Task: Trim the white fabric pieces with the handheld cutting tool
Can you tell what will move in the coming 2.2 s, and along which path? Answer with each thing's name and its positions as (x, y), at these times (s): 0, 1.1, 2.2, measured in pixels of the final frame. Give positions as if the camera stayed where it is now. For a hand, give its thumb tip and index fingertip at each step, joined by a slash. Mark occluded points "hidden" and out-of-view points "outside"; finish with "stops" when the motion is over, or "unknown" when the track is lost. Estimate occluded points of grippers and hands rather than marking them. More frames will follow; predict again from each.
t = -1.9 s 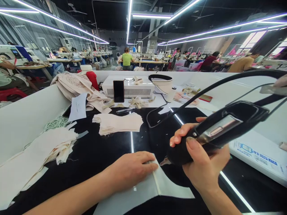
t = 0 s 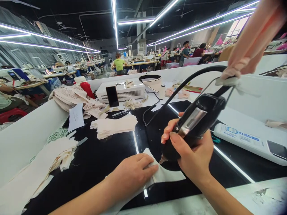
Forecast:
black handheld cutting tool: (194, 127) (216, 131) (203, 127)
white fabric piece: (143, 176) (136, 171) (141, 172)
left hand: (152, 169)/(157, 169) (161, 178)/(163, 177) (163, 181)/(166, 180)
right hand: (165, 130)/(179, 126) (179, 136)/(194, 131) (172, 132)/(187, 121)

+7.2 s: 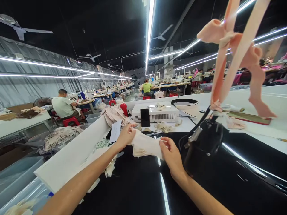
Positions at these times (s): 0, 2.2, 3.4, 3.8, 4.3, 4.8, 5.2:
white fabric piece: hidden hidden (159, 198) (155, 197) (155, 190) (157, 188) (161, 191)
right hand: (157, 139)/(158, 140) outside outside outside (169, 176)/(159, 176) (190, 175)/(173, 168) (191, 191)/(180, 187)

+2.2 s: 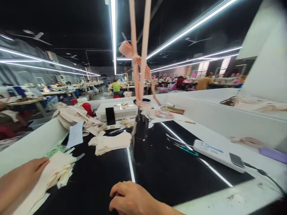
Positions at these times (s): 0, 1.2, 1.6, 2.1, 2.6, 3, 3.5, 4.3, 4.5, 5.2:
black handheld cutting tool: (141, 128) (141, 128) (141, 128) (141, 128) (141, 128) (141, 128) (151, 131) (155, 137) (154, 136) (154, 133)
white fabric piece: hidden (116, 184) (114, 184) (116, 179) (119, 178) (121, 178) (123, 179) stops
right hand: (114, 207)/(111, 211) (117, 196)/(120, 204) (118, 199)/(127, 201) (128, 163)/(121, 166) (143, 157)/(133, 156) (140, 167)/(133, 168) (141, 138)/(153, 121) (138, 140)/(151, 123) unknown

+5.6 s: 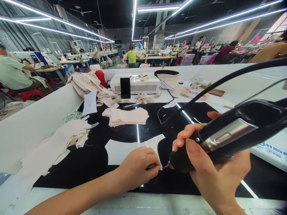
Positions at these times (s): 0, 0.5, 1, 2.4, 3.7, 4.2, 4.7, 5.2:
black handheld cutting tool: (226, 136) (223, 137) (222, 138) (216, 140) (222, 135) (217, 136) (248, 124) (247, 127)
white fabric piece: (135, 152) (136, 152) (136, 152) (135, 153) (133, 153) (135, 154) (137, 169) (135, 170)
left hand: (155, 166)/(156, 171) (157, 166)/(158, 171) (159, 163)/(158, 165) (154, 167)/(158, 168) (153, 166)/(158, 166) (152, 165)/(160, 165) (160, 182)/(167, 187) (173, 169)/(175, 168)
right hand: (177, 136)/(207, 117) (176, 138)/(206, 118) (176, 137)/(206, 118) (180, 138)/(203, 117) (176, 134)/(201, 117) (171, 137)/(197, 127) (200, 123)/(227, 122) (196, 125)/(219, 123)

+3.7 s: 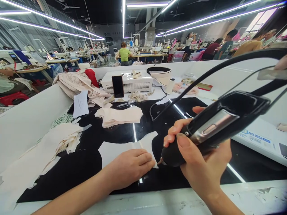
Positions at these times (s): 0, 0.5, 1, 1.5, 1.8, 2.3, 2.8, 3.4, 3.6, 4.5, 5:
black handheld cutting tool: (213, 128) (208, 130) (234, 116) (233, 119) (227, 119) (227, 119) (233, 117) (223, 120) (236, 121) (237, 126) (222, 121)
white fabric piece: (129, 153) (131, 153) (133, 169) (132, 170) (131, 169) (132, 170) (132, 170) (132, 170) (132, 169) (134, 170) (135, 171)
left hand: (150, 164)/(154, 163) (148, 163)/(156, 162) (156, 180)/(164, 184) (169, 165)/(171, 163) (168, 165)/(171, 161) (167, 166)/(169, 161) (169, 166)/(170, 161) (169, 165)/(171, 160) (168, 165)/(170, 160) (154, 164)/(160, 167) (154, 166)/(160, 167)
right hand: (169, 131)/(193, 112) (165, 135)/(188, 122) (192, 118)/(216, 115) (188, 120)/(209, 117) (188, 120)/(205, 117) (187, 121)/(207, 117) (189, 120)/(211, 116) (188, 121)/(204, 115) (191, 124)/(213, 119) (189, 129)/(214, 123) (180, 125)/(202, 118)

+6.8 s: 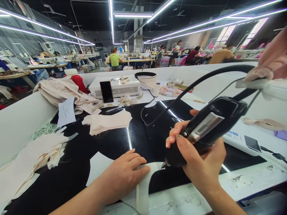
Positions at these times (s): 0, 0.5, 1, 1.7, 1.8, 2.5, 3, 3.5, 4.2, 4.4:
black handheld cutting tool: (205, 130) (208, 136) (208, 139) (210, 140) (209, 135) (193, 130) (184, 130) (195, 138) (183, 131) (184, 130)
white fabric piece: (124, 178) (123, 173) (123, 168) (127, 166) (126, 167) (128, 170) (128, 170) (130, 172) (132, 170) (132, 170)
left hand: (141, 171)/(149, 170) (131, 174)/(145, 168) (130, 171)/(141, 172) (170, 205)/(153, 170) (169, 208)/(154, 170) outside/(156, 175) outside/(156, 177) (156, 213)/(151, 180) (159, 214)/(151, 181) (159, 214)/(151, 181)
right hand: (171, 133)/(189, 119) (166, 138)/(189, 131) (164, 141)/(188, 131) (164, 142)/(188, 133) (164, 138)/(186, 133) (160, 132)/(174, 126) (155, 131)/(170, 123) (154, 142)/(177, 129) (153, 135)/(172, 116) (152, 133)/(172, 116)

